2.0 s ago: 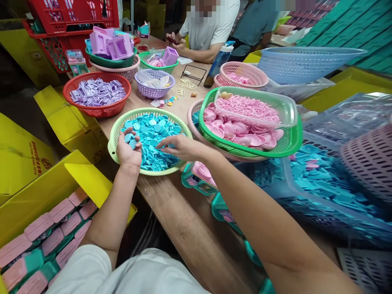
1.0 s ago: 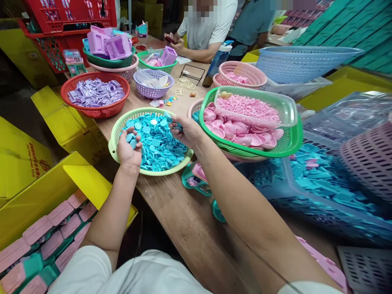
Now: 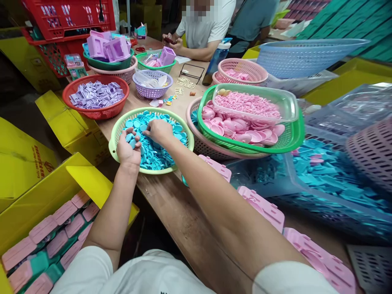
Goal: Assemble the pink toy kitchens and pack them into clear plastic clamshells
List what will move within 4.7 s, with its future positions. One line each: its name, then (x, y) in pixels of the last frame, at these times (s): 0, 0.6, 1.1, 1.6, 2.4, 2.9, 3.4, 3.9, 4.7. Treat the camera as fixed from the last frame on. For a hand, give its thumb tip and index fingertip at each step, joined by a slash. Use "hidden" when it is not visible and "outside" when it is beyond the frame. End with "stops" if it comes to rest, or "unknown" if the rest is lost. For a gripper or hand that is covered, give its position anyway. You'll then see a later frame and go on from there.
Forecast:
handful of blue round plastic lids: (131, 140) (131, 140) (135, 133) (240, 188) outside outside outside outside outside
small blue plastic knobs: hidden (172, 131) (219, 142) outside outside outside outside outside outside
left hand: (125, 131)/(130, 130) (126, 130)/(130, 130) (130, 119)/(137, 126) (255, 169)/(251, 193) outside outside outside outside outside
right hand: (144, 133)/(148, 133) (167, 135)/(169, 136) (211, 143)/(212, 140) outside outside outside outside outside outside

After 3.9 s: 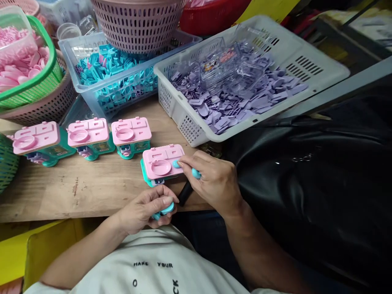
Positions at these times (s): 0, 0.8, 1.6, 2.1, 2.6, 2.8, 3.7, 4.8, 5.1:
handful of blue round plastic lids: (164, 211) (179, 207) (179, 191) (180, 190) (168, 195) (156, 192) (128, 146) (100, 137) (99, 135)
small blue plastic knobs: (195, 173) (214, 205) (202, 175) (199, 179) (205, 183) (198, 195) hidden hidden hidden
left hand: (175, 199)/(172, 203) (191, 189)/(188, 202) (186, 200)/(198, 183) (186, 199)/(197, 181) (173, 200)/(183, 185) (161, 191)/(168, 175) (146, 135)/(147, 137) (107, 128)/(111, 133) (104, 129)/(108, 136)
right hand: (183, 162)/(179, 165) (191, 194)/(180, 188) (187, 162)/(179, 156) (186, 167)/(178, 158) (188, 171)/(178, 163) (174, 185)/(162, 179) (144, 117)/(143, 126) (141, 133)/(146, 140) (136, 134)/(136, 136)

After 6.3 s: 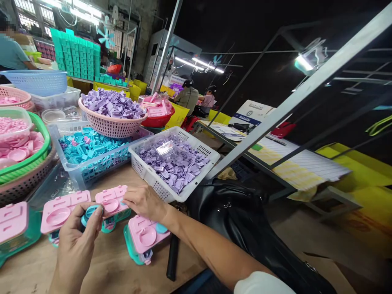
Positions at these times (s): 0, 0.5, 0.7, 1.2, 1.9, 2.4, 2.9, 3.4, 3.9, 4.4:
handful of blue round plastic lids: (91, 215) (111, 220) (114, 221) (123, 206) hidden hidden hidden hidden hidden hidden
small blue plastic knobs: hidden (141, 210) (144, 215) (148, 194) (143, 203) (137, 207) (130, 213) (122, 219) hidden hidden
blue round plastic lid: hidden hidden hidden (130, 193) (126, 205) (125, 206) (124, 204) hidden hidden hidden
left hand: (104, 207)/(98, 211) (120, 217)/(114, 213) (122, 220)/(113, 212) (127, 221)/(126, 206) (120, 230)/(124, 208) (120, 231)/(125, 208) (122, 226)/(127, 212) (113, 241)/(111, 225) (79, 223)/(83, 213) (60, 223)/(66, 212)
right hand: (121, 201)/(128, 205) (121, 210)/(116, 206) (123, 221)/(117, 215) (133, 193)/(136, 196) (128, 204)/(129, 206) (128, 206)/(129, 207) (130, 207)/(129, 207) (106, 205)/(103, 203) (66, 206)/(60, 204) (75, 214)/(79, 216)

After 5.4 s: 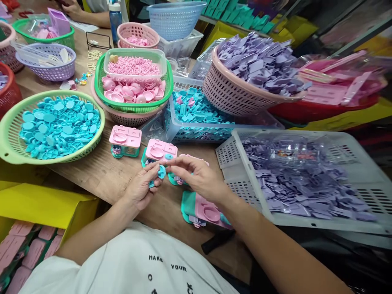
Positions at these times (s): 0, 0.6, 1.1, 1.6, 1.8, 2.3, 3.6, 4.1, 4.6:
blue round plastic lid: hidden hidden hidden hidden hidden hidden (120, 170) (125, 166) (127, 154)
left hand: (162, 166)/(163, 164) (169, 173)/(171, 161) (167, 178)/(173, 166) (165, 177)/(166, 178) (174, 185)/(177, 174) (147, 159)/(144, 164) (118, 158)/(123, 154) (128, 159)/(131, 158) (127, 154)/(134, 149)
right hand: (169, 165)/(165, 164) (171, 154)/(174, 153) (167, 158)/(166, 158) (183, 146)/(174, 137) (191, 143)/(165, 142) (147, 167)/(141, 162) (121, 170)/(120, 169) (129, 165)/(124, 163) (131, 153)/(127, 153)

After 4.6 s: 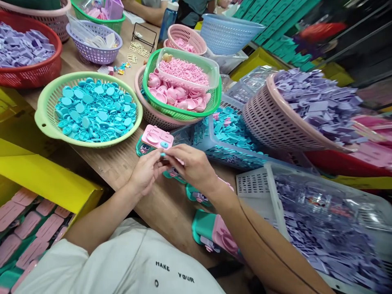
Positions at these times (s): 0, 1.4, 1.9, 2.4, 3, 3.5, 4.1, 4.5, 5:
blue round plastic lid: (163, 154) hidden (178, 132) stops
handful of purple plastic pieces: hidden hidden hidden hidden (336, 193) (329, 193) (333, 187) (326, 200) (342, 204)
left hand: (161, 154)/(168, 150) (160, 160)/(163, 142) (171, 155)/(170, 140) (363, 219)/(340, 209) (360, 191)/(367, 202) (340, 194)/(359, 199) (349, 182)/(364, 192) (343, 199)/(335, 203) (288, 230)/(292, 226)
right hand: (167, 154)/(162, 153) (161, 141)/(159, 143) (263, 146)/(247, 146) (311, 209)/(299, 198) (345, 235)/(338, 229) unknown

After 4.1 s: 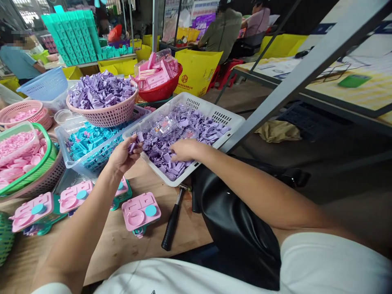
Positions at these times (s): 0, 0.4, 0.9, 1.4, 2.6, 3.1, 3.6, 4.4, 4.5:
handful of purple plastic pieces: (133, 147) (140, 154) (140, 152) (140, 151) (113, 238) (87, 240) (49, 242) (81, 191) (83, 190)
left hand: (136, 138)/(137, 140) (143, 146)/(142, 152) (174, 169)/(174, 164) (145, 155)/(141, 162) (112, 244)/(109, 248) unknown
right hand: (170, 157)/(171, 154) (173, 155)/(170, 152) (175, 167)/(170, 166) (170, 154)/(165, 146) (106, 208)/(101, 203) unknown

